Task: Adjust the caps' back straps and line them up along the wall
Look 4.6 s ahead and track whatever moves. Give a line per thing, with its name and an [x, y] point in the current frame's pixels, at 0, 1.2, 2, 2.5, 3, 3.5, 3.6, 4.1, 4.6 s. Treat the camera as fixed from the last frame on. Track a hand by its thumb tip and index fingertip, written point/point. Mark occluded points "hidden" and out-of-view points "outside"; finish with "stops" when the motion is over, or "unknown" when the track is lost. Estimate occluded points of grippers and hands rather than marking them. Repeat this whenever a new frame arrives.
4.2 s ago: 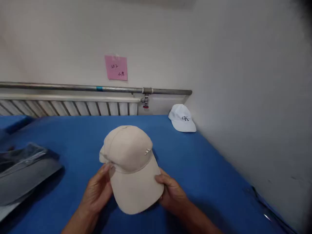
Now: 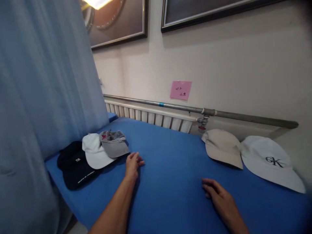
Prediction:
gray baseball cap: [114, 144] [194, 179] [179, 198] [179, 198] [176, 191] [174, 192] [174, 195] [178, 200] [180, 200]
left hand: [138, 153]/[136, 153] [175, 164]/[172, 158] [187, 191]/[181, 196] [177, 230]/[179, 221] [175, 198]/[173, 198] [176, 193]/[175, 194] [176, 193]/[176, 193] [178, 194]/[178, 194] [186, 195]/[185, 197]
right hand: [204, 183]/[201, 181] [221, 192]/[222, 191] [200, 213]/[196, 215] [202, 206]/[198, 208] outside outside outside [202, 204]/[196, 200] [198, 206]/[197, 210]

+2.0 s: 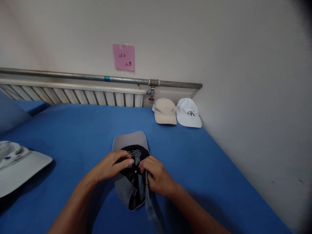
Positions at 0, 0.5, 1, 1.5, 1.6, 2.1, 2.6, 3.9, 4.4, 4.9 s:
left hand: [134, 161]/[131, 167] [125, 200]/[129, 189] [122, 173]/[122, 173] [123, 168]/[124, 168] [123, 168]/[125, 167] [125, 169]/[126, 167] [131, 166]/[131, 168] [137, 167]/[134, 171] [138, 170]/[133, 174] [140, 173]/[134, 177]
right hand: [147, 172]/[142, 176] [149, 165]/[145, 168] [148, 195]/[132, 200] outside [126, 233]/[116, 231] [143, 167]/[141, 165] [141, 169]/[142, 172] [142, 175]/[141, 171] [141, 177]/[140, 169] [138, 178]/[138, 177]

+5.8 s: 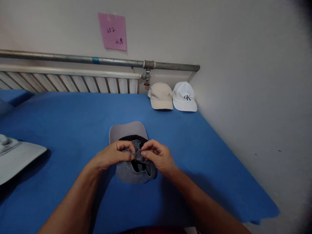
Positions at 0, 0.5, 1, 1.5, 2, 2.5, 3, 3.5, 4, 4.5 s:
left hand: [134, 157]/[133, 155] [135, 157]/[135, 155] [138, 159]/[138, 157] [139, 162]/[139, 160] [136, 162]/[138, 161] [136, 157]/[135, 156] [135, 154]/[134, 150] [138, 153]/[136, 156] [128, 152]/[125, 155] [135, 160]/[134, 162]
right hand: [141, 153]/[143, 151] [144, 154]/[144, 153] [145, 155]/[143, 158] [143, 160]/[143, 159] [140, 160]/[142, 156] [137, 159]/[139, 156] [136, 158]/[137, 152] [136, 159]/[134, 153] [138, 157]/[138, 153] [142, 159]/[138, 148]

